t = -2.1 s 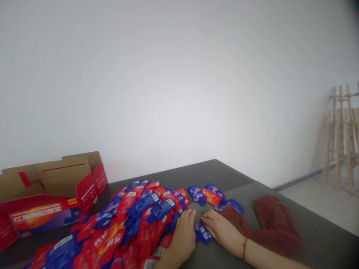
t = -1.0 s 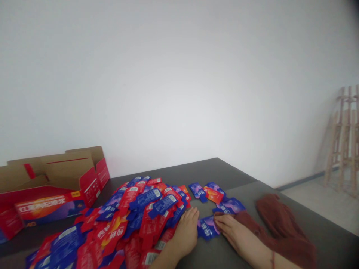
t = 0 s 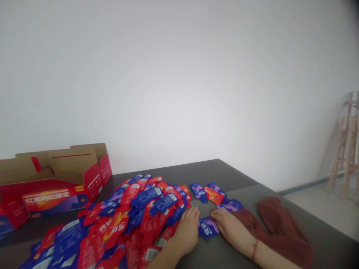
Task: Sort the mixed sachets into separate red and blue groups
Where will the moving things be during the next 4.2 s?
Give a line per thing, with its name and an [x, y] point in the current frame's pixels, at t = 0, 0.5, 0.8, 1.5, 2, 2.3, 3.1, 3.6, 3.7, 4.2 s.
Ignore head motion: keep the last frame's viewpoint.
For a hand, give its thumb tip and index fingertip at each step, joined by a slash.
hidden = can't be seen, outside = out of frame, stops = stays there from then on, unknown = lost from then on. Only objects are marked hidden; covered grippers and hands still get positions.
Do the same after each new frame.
brown cloth: [279, 235] [284, 234] [272, 232] [278, 237] [284, 234] [278, 233] [274, 232] [278, 235] [275, 235] [281, 234]
blue sachet: [209, 227] [213, 228] [202, 231] [208, 225] [207, 227] [206, 228] [213, 222] [208, 226] [204, 228] [208, 226]
left hand: [195, 228]/[200, 213] [195, 230]/[201, 213] [196, 228]/[200, 213] [195, 228]/[200, 212] [196, 228]/[200, 212] [195, 227]/[200, 213] [194, 217]/[203, 212] [199, 232]/[205, 217] [196, 231]/[204, 216] [196, 232]/[203, 217]
right hand: [216, 221]/[208, 220] [225, 228]/[216, 223] [205, 230]/[198, 232] [219, 250]/[206, 249] [219, 228]/[207, 224] [211, 224]/[202, 222] [225, 214]/[224, 217] [214, 226]/[206, 218] [211, 230]/[202, 220] [218, 224]/[213, 231]

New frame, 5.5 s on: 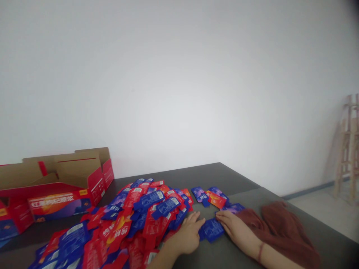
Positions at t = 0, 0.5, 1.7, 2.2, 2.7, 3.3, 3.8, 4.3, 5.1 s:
brown cloth: [283, 235] [282, 237] [283, 234] [275, 232] [280, 228] [277, 231] [275, 230] [279, 231] [279, 232]
blue sachet: [211, 229] [214, 226] [166, 189] [152, 197] stops
blue sachet: [234, 209] [234, 209] [228, 210] [204, 209] [213, 214] [206, 212] [205, 210] [209, 207] [211, 209]
left hand: [197, 239]/[205, 221] [196, 238]/[205, 221] [162, 191]/[166, 184] [190, 208]/[193, 203] [204, 223]/[202, 203] [203, 219]/[201, 213] [198, 213]/[201, 213] [199, 214]/[201, 211] [197, 211]/[201, 212]
right hand: [220, 223]/[214, 220] [223, 243]/[212, 240] [228, 214]/[231, 207] [212, 211]/[209, 203] [227, 204]/[223, 200] [215, 211]/[212, 211] [211, 214]/[210, 217] [215, 216]/[209, 215] [216, 222]/[209, 221]

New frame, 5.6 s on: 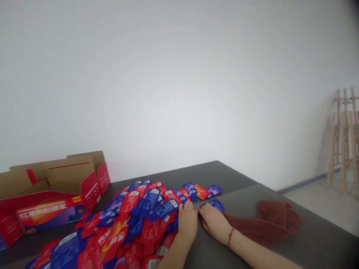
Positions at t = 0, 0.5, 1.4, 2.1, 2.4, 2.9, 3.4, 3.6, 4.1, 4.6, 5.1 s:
brown cloth: [270, 224] [272, 223] [272, 228] [276, 223] [276, 228] [272, 227] [276, 226] [271, 225] [274, 227] [276, 228] [280, 227]
blue sachet: [213, 207] [203, 210] [209, 207] [213, 202] [210, 217] [214, 209] [209, 216] [215, 210] [206, 218] [207, 212] [214, 209]
left hand: [195, 211]/[199, 213] [195, 211]/[199, 213] [194, 213]/[198, 213] [204, 205]/[208, 199] [199, 210]/[204, 205] [192, 228]/[197, 206] [199, 228]/[201, 221] [197, 227]/[201, 223] [200, 234]/[203, 227] [200, 229]/[201, 227] [211, 221]/[213, 205]
right hand: [205, 218]/[199, 216] [208, 208]/[204, 210] [209, 218]/[203, 221] [229, 199]/[223, 194] [222, 210]/[214, 205] [209, 225]/[203, 222] [215, 210]/[210, 212] [207, 223]/[200, 226] [214, 213]/[209, 216] [223, 210]/[217, 210] [227, 224]/[218, 227]

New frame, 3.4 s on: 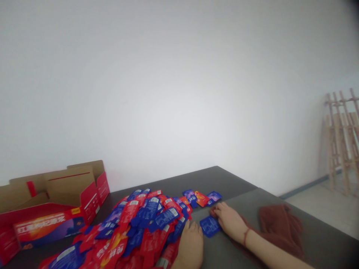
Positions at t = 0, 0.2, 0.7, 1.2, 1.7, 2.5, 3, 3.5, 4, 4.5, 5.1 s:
blue sachet: [210, 225] [216, 218] [207, 226] [208, 220] [215, 216] [173, 213] [172, 210] [166, 215] stops
blue sachet: [190, 197] [190, 197] [190, 197] [190, 197] [190, 197] [190, 197] [192, 198] [202, 211] [203, 214] [208, 227] [205, 229]
red sachet: [201, 199] [201, 199] [201, 199] [201, 199] [201, 199] hidden hidden [213, 214] [211, 208] [209, 202] [209, 202]
left hand: [200, 238]/[202, 230] [198, 236]/[202, 233] [202, 244]/[205, 237] [201, 239]/[202, 237] [213, 230]/[214, 213] [171, 219]/[169, 212] [172, 219]/[169, 208] [208, 226]/[202, 212] [193, 226]/[199, 219] [197, 236]/[195, 214] [193, 236]/[196, 216]
right hand: [216, 217]/[211, 221] [208, 232]/[202, 235] [215, 221]/[211, 225] [224, 218]/[219, 218] [229, 232]/[220, 236] [192, 201]/[195, 191] [194, 207]/[195, 203] [218, 243]/[211, 227] unknown

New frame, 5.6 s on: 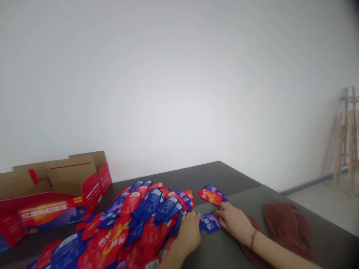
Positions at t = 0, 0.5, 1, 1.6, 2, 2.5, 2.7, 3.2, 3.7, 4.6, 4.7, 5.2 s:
brown cloth: [285, 235] [280, 235] [280, 234] [284, 233] [284, 236] [280, 235] [278, 233] [286, 231] [277, 239] [280, 229] [282, 233] [283, 234]
blue sachet: [210, 222] [206, 219] [202, 222] [206, 222] [206, 222] [204, 220] [212, 213] [211, 220] [217, 219] [203, 217] [206, 217] [207, 215]
left hand: [196, 228]/[201, 215] [197, 226]/[202, 216] [197, 225]/[202, 217] [197, 224]/[202, 216] [196, 224]/[202, 215] [197, 221]/[202, 224] [194, 224]/[199, 225] [209, 232]/[204, 220] [196, 219]/[200, 214] [194, 218]/[199, 220] [195, 218]/[201, 221] [197, 220]/[201, 226]
right hand: [219, 218]/[218, 221] [210, 227]/[209, 230] [208, 221]/[206, 224] [211, 218]/[209, 220] [215, 229]/[212, 231] [210, 232]/[206, 234] [203, 233]/[201, 234] [226, 226]/[217, 217] [226, 211]/[224, 214] [207, 229]/[204, 232] [213, 225]/[209, 230] [216, 214]/[211, 217]

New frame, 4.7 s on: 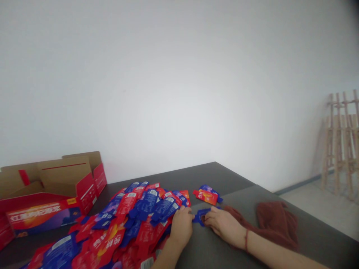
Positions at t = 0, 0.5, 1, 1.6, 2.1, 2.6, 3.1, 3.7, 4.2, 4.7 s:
brown cloth: [272, 229] [272, 230] [272, 228] [275, 229] [267, 224] [280, 234] [280, 234] [280, 234] [293, 234] [271, 227]
blue sachet: [202, 217] [203, 215] [204, 210] [204, 210] [208, 203] [207, 210] [201, 212] [175, 207] [169, 207] [169, 207]
red sachet: [206, 197] [206, 197] [206, 197] [206, 197] [206, 197] [203, 196] [201, 198] [205, 220] [209, 217] [199, 220]
left hand: [191, 218]/[196, 221] [193, 220]/[197, 225] [192, 218]/[197, 224] [191, 219]/[195, 224] [191, 219]/[195, 223] [199, 217]/[199, 211] [197, 220]/[197, 207] [172, 210]/[174, 204] [191, 228]/[197, 221] [193, 232]/[198, 231]
right hand: [208, 224]/[205, 230] [212, 214]/[207, 217] [203, 220]/[201, 226] [212, 218]/[210, 226] [201, 213]/[199, 219] [210, 198]/[211, 200] [205, 203]/[202, 195] [207, 207]/[202, 211] [229, 228]/[224, 230] [203, 220]/[200, 221]

